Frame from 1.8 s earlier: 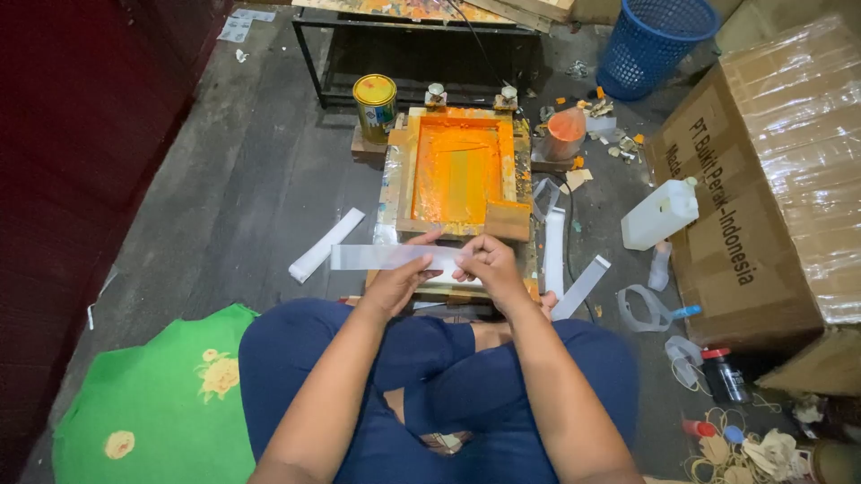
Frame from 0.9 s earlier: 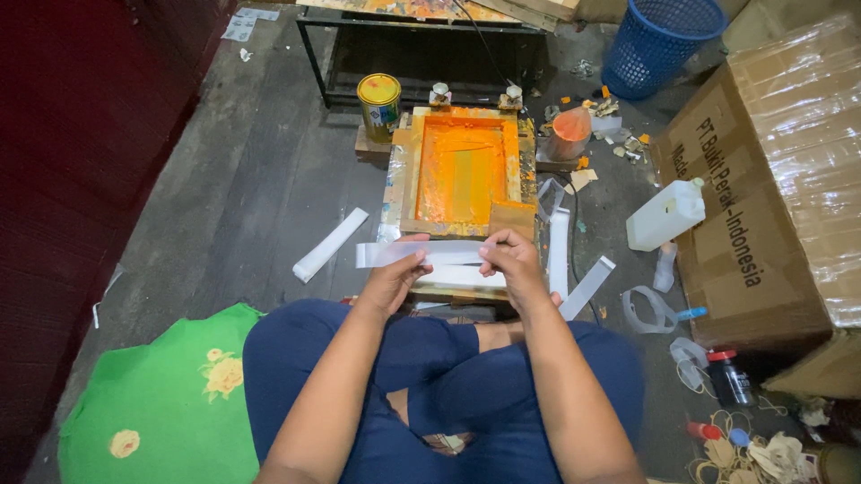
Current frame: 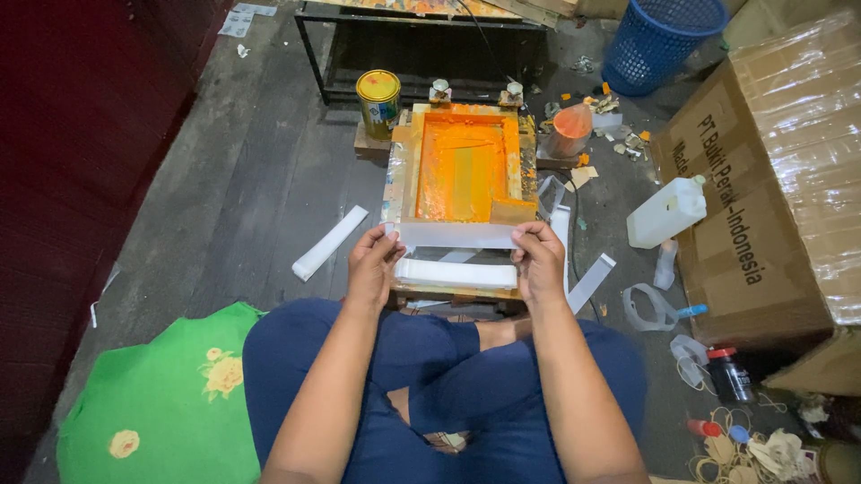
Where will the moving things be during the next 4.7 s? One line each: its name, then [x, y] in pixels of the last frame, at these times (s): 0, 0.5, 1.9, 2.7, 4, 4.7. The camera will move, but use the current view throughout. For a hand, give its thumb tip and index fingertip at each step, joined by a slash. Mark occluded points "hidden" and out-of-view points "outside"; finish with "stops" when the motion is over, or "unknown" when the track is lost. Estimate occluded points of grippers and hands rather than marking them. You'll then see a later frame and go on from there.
translucent white strip: [455, 235] [458, 237] [470, 240] [498, 274] [434, 248] [412, 257]
left hand: [395, 235]/[391, 229] [395, 239]/[390, 234] [409, 245]/[403, 231] [444, 275]/[444, 256] [377, 230]/[366, 227] [429, 256]/[433, 231]
right hand: [516, 232]/[520, 228] [519, 241]/[520, 235] [525, 235]/[518, 216] [452, 266]/[446, 251] [477, 251]/[471, 236] [475, 259]/[474, 250]

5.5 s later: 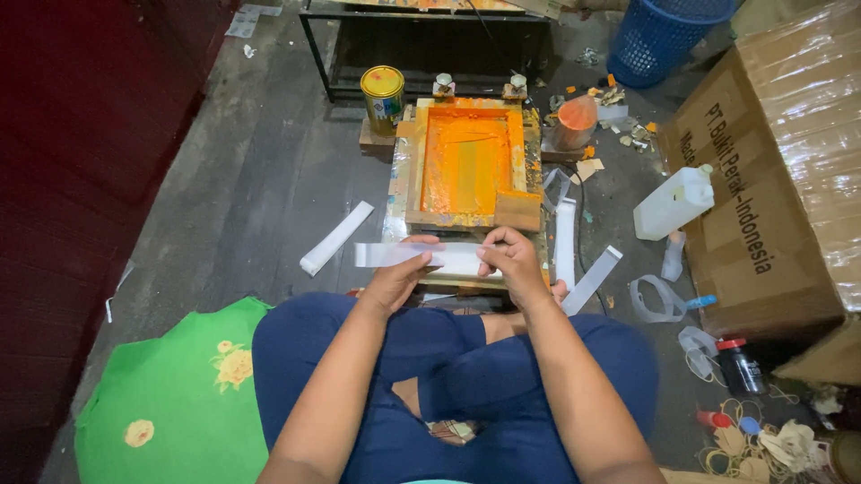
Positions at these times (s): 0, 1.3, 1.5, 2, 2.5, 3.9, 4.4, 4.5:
translucent white strip: [424, 255] [491, 261] [490, 261] [489, 255] [485, 251] [328, 211] stops
left hand: [431, 253]/[434, 240] [438, 276]/[433, 254] [437, 276]/[432, 254] [436, 266]/[430, 248] [429, 269]/[426, 256] [306, 245]/[304, 238] stops
right hand: [479, 252]/[486, 246] [556, 243]/[559, 236] [557, 242]/[559, 237] [556, 240]/[558, 233] [546, 238]/[547, 230] [349, 183]/[344, 178] [353, 194]/[352, 186] [350, 193]/[350, 185]

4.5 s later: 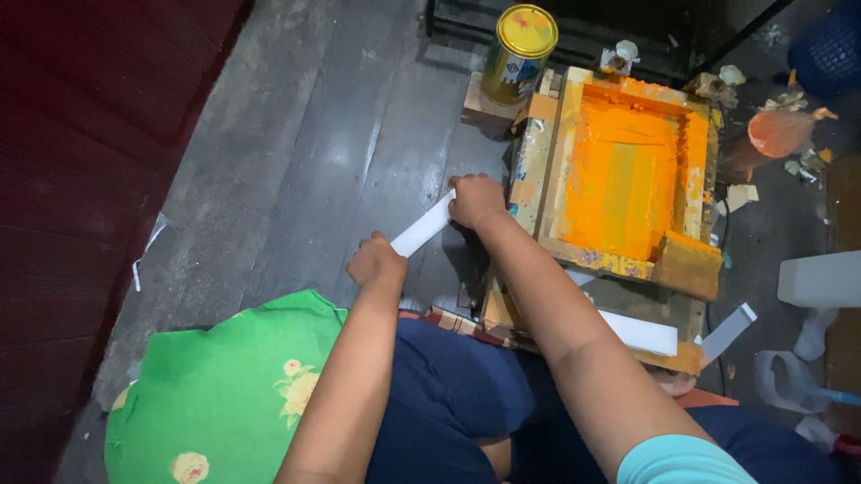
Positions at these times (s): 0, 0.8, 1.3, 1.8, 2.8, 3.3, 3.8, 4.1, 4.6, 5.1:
translucent white strip: [424, 226] [417, 247] stops
translucent white strip: hidden [568, 317] [568, 317] [563, 316] [602, 272] [599, 284] [606, 282] [625, 314] [595, 280] [588, 270]
left hand: [390, 257]/[381, 247] [506, 285]/[484, 248] [598, 385]/[605, 326] [582, 361]/[578, 326] [576, 328]/[561, 283] [575, 305]/[567, 292] [565, 296]/[555, 284] [591, 331]/[584, 315] [563, 301]/[557, 289] [548, 292]/[547, 279]
right hand: [456, 202]/[453, 187] [591, 304]/[589, 270] [658, 388]/[654, 339] [650, 377]/[637, 339] [698, 341]/[701, 326] [700, 336]/[699, 326] [684, 351]/[664, 329] [626, 346]/[611, 321] [685, 324]/[680, 331] [718, 315]/[705, 304]

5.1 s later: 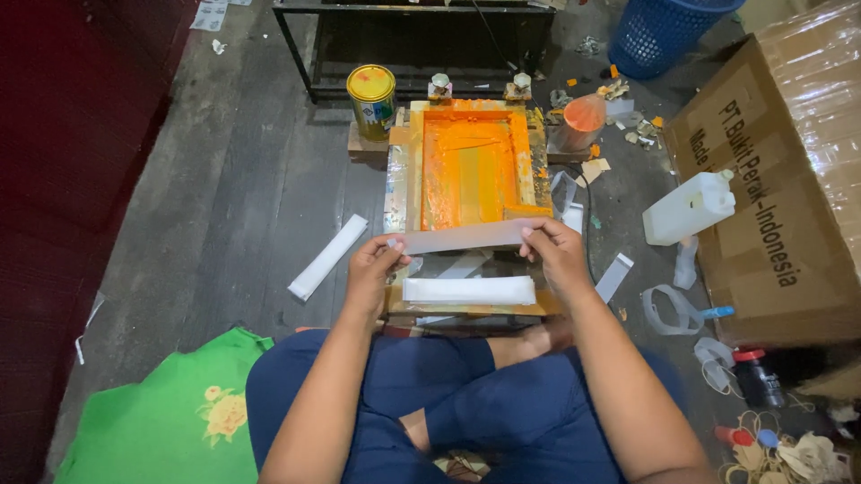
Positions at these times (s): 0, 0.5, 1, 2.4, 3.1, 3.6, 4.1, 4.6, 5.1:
translucent white strip: [467, 237] [469, 236] [470, 240] [461, 289] [480, 209] stops
wooden screen printing frame with orange ink: [470, 172] [470, 172] [470, 172] [471, 164] [478, 130] stops
wooden squeegee: [527, 214] [527, 214] [527, 214] [523, 216] [544, 147] [542, 148] [543, 149] stops
left hand: [401, 246]/[402, 238] [402, 252]/[408, 245] [413, 257]/[409, 245] [453, 329]/[452, 297] [491, 247]/[473, 222] [500, 265]/[480, 241] stops
right hand: [525, 228]/[518, 224] [540, 227]/[529, 221] [524, 235]/[529, 220] [514, 239]/[510, 199] [527, 181]/[548, 141] [525, 180]/[545, 141] [526, 181]/[547, 143] [529, 181]/[547, 143] [528, 188]/[545, 149]

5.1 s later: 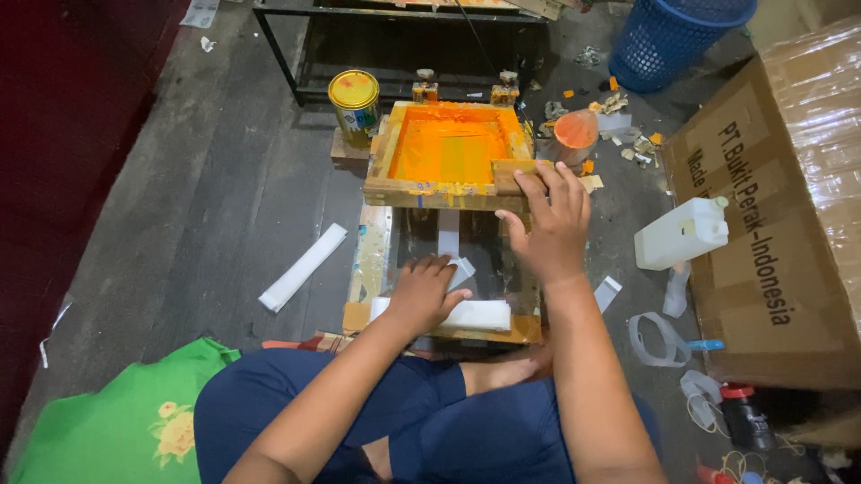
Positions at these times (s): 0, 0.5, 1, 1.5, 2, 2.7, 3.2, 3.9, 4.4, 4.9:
wooden screen printing frame with orange ink: [451, 152] [444, 178] stops
wooden squeegee: [518, 177] [502, 229] [495, 245] [460, 187] [462, 238] [460, 212] [457, 212] [453, 199] [450, 234] [454, 204]
left hand: [469, 291]/[453, 268] [406, 299]/[407, 272] [402, 285]/[392, 251] [409, 264]/[398, 222] [412, 278]/[397, 240] [409, 266]/[394, 235] [411, 261]/[393, 224] [415, 254]/[397, 214] [416, 276]/[391, 236] [413, 258]/[392, 225]
right hand: [498, 213]/[515, 174] [490, 255]/[490, 213] [497, 261]/[487, 230] [471, 193]/[455, 186] [469, 251]/[456, 232] [469, 223]/[461, 213] [464, 223]/[453, 203] [463, 206]/[446, 191] [457, 246]/[440, 224] [466, 215]/[455, 200]

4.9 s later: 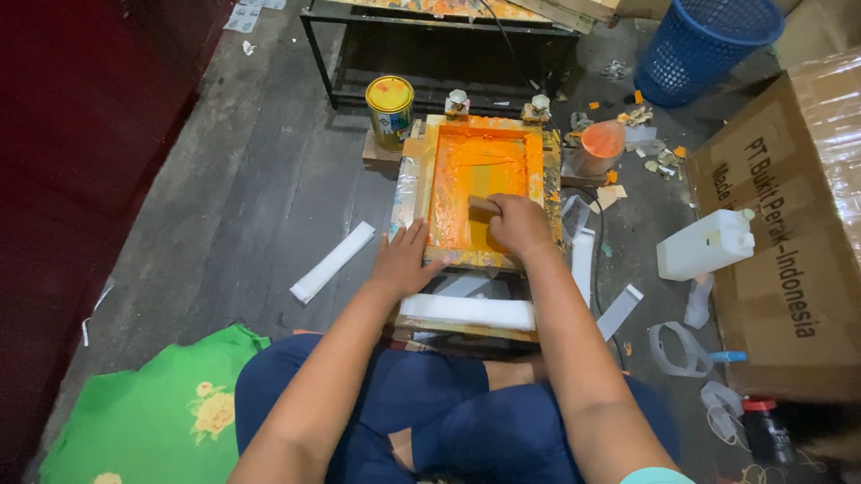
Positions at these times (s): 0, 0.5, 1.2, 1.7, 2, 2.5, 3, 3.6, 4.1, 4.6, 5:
wooden squeegee: [488, 208] [488, 223] [486, 198] [481, 230] [480, 223] [482, 207] [482, 241] [543, 285] [539, 254] [525, 252] [524, 252]
left hand: [446, 259]/[425, 226] [453, 258]/[430, 224] [449, 243]/[428, 213] [447, 267]/[426, 233] [445, 275]/[425, 241] [448, 242]/[429, 210] [436, 281]/[419, 247] [421, 282]/[410, 258] stops
right hand: [500, 220]/[489, 205] [497, 231]/[484, 213] [501, 210]/[486, 194] [489, 239]/[478, 222] [497, 233]/[479, 228] [489, 220]/[478, 194] [494, 250]/[478, 238] [562, 298]/[543, 269] [554, 272]/[537, 247] [528, 277]/[521, 241] [511, 275]/[510, 233]

